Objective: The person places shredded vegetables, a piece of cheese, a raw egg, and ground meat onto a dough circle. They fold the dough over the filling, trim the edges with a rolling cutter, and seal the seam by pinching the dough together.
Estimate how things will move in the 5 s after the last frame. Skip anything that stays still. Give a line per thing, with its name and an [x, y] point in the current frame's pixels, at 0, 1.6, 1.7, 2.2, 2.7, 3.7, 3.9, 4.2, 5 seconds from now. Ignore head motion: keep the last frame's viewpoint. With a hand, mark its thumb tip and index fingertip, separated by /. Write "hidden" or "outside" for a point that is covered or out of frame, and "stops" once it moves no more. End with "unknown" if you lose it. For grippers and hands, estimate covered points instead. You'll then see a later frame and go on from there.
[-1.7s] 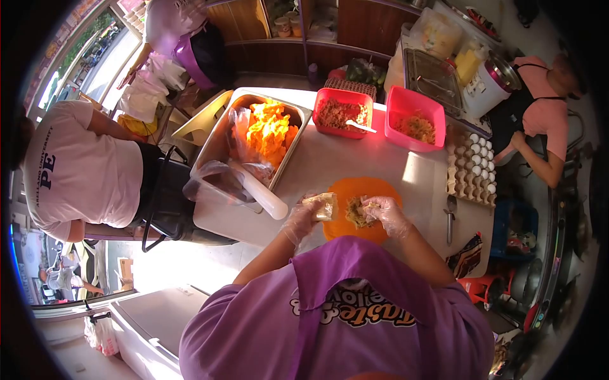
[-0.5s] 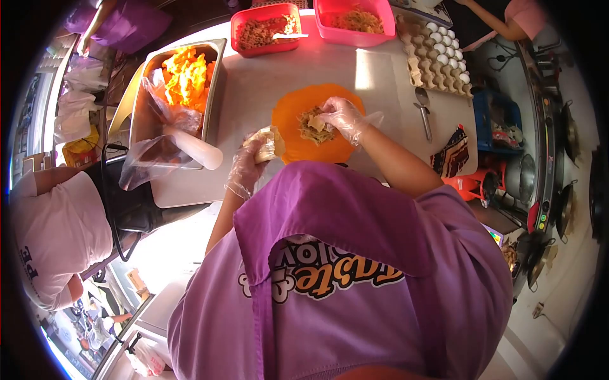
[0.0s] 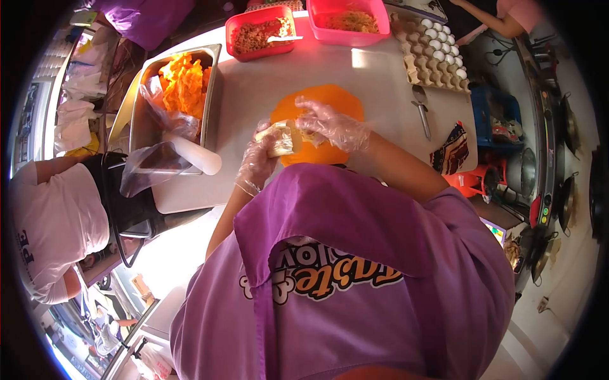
wrapped cheese block: [281, 140] [420, 127] stops
white plastic spoon: [285, 39] [272, 14] [277, 14] [289, 35] [255, 36] [267, 36] [287, 52] [333, 108] [329, 120]
left hand: [270, 131]/[271, 123] [258, 134]/[250, 120] stops
right hand: [302, 125]/[298, 111] [279, 21]/[276, 19] [291, 23]/[285, 19] [295, 35]/[293, 35] [250, 38]/[257, 41] [270, 34]/[268, 36] [294, 54]/[291, 54] [336, 107]/[332, 106] [342, 134]/[333, 123]

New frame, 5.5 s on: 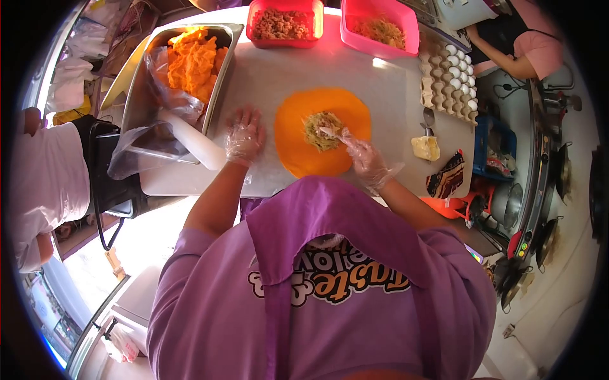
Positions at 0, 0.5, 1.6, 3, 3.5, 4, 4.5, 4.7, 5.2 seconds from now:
white plastic spoon: [334, 134] [310, 25] [289, 16] [339, 132] [334, 132] [342, 121] [313, 33] [298, 24] [286, 18]
right hand: [352, 149]/[344, 137] [313, 29]/[316, 30] [291, 15]/[290, 19] [350, 143]/[345, 133] [352, 149]/[343, 135] [354, 138]/[349, 123] [317, 35]/[320, 37] [296, 21]/[305, 29] [293, 18]/[293, 22]

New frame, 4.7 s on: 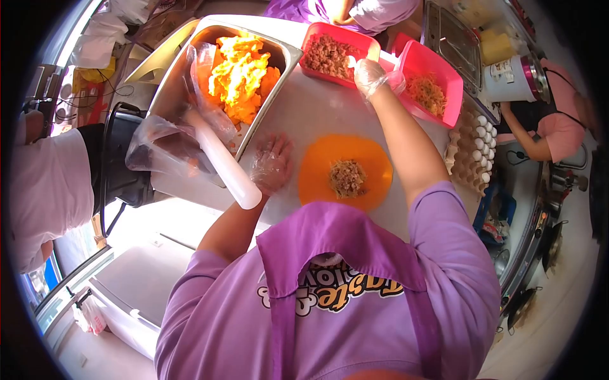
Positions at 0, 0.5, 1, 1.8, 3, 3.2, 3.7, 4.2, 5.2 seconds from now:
white plastic spoon: [353, 64] [345, 55] [370, 145] [375, 166] [338, 73] stops
right hand: [352, 60]/[357, 70] [352, 58]/[350, 62] [380, 159]/[375, 151] [379, 184]/[378, 172] [374, 151]/[371, 146] [378, 169]/[377, 161] [362, 195]/[366, 189] [360, 182]/[361, 176] [370, 206]/[377, 197]

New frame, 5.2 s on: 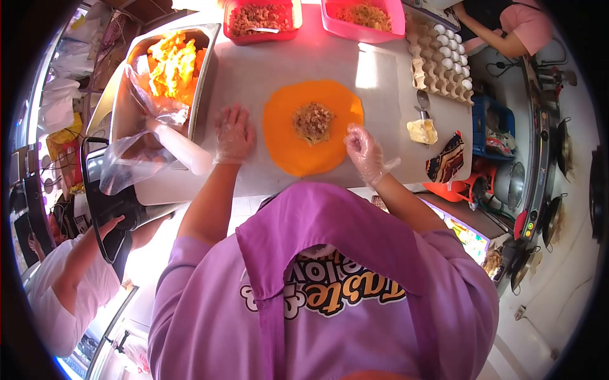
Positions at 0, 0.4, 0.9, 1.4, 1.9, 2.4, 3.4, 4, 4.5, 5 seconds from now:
left hand: [248, 127]/[244, 109] [242, 124]/[239, 108] [299, 143]/[295, 107] [311, 139]/[313, 101] [311, 137]/[309, 114] [305, 124]/[307, 118] [293, 125]/[283, 99] [243, 135]/[256, 120] [263, 199]/[273, 177] [260, 173]/[272, 162]
right hand: [347, 143]/[349, 130] [335, 128]/[337, 120] [307, 127]/[310, 92] [316, 146]/[311, 105] [316, 137]/[314, 109] [317, 126]/[316, 110] [336, 123]/[332, 102] [440, 148]/[445, 138] [410, 170]/[426, 161] [338, 174]/[327, 155]

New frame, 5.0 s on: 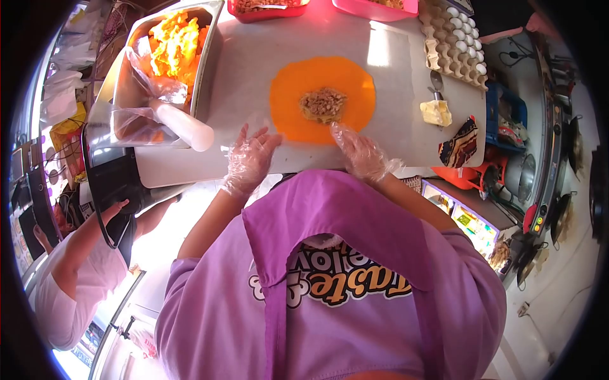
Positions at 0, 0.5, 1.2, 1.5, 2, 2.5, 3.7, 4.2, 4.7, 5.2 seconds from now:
orange dough circle: [322, 102] [321, 96] [320, 91] [319, 89] [318, 88] [320, 88] [315, 89] [320, 86] [322, 82] [319, 77]
clear plastic sheet: [318, 99] [318, 93] [314, 90] [315, 85] [314, 85] [314, 86] [309, 87] [309, 82] [313, 74] [313, 69]
left hand: [266, 150]/[279, 139] [265, 138]/[276, 131] [256, 122]/[274, 104] [255, 102]/[272, 88] [254, 99]/[270, 88] [256, 104]/[270, 91] [255, 97]/[268, 83] [309, 129]/[323, 114] [323, 105]/[332, 76] [323, 95]/[327, 66]
right hand: [349, 153]/[337, 132] [341, 139]/[339, 125] [342, 114]/[346, 110] [340, 101]/[344, 98] [342, 98]/[344, 93] [341, 105]/[342, 102] [338, 99]/[331, 84] [335, 82]/[337, 80] [330, 55]/[328, 55] [341, 41]/[333, 29]

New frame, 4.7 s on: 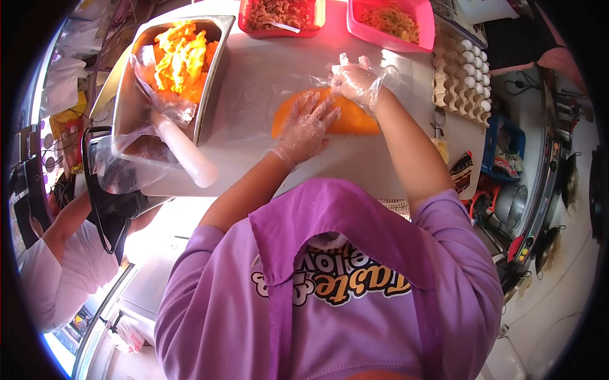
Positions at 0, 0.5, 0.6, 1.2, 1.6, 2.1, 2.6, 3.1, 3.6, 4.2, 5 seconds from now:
clear plastic sheet: [319, 102] [319, 97] [322, 98] [322, 98] [322, 98] [322, 98] [322, 98] [322, 98] [317, 101] [318, 99] [328, 135]
left hand: [325, 138]/[337, 111] [326, 127]/[334, 97] [328, 126]/[332, 95] [325, 130]/[323, 90] [325, 131]/[324, 90] [340, 124]/[335, 93] [337, 116]/[331, 89] [299, 122]/[289, 99] [321, 128]/[337, 113] [321, 126]/[337, 111] [311, 171]/[316, 149]
right hand: [338, 87]/[335, 87] [351, 73]/[345, 60] [347, 80]/[341, 64] [334, 110]/[339, 83] [337, 105]/[341, 79] [342, 101]/[342, 79] [332, 105]/[341, 78] [361, 108]/[365, 88] [349, 78]/[352, 79] [353, 77]/[354, 77] [353, 192]/[348, 185]

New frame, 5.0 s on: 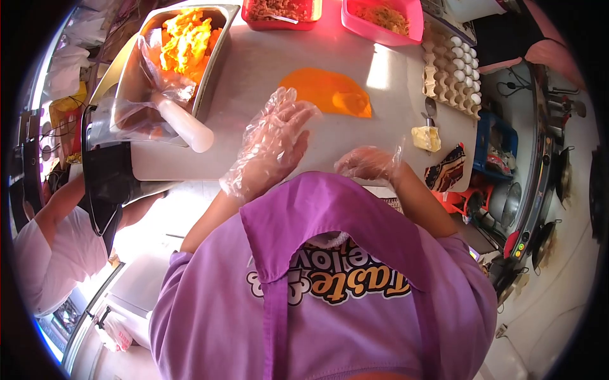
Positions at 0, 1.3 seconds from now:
left hand: [305, 140]/[311, 118] [324, 86]/[324, 71]
right hand: [346, 173]/[341, 168] [335, 82]/[338, 66]

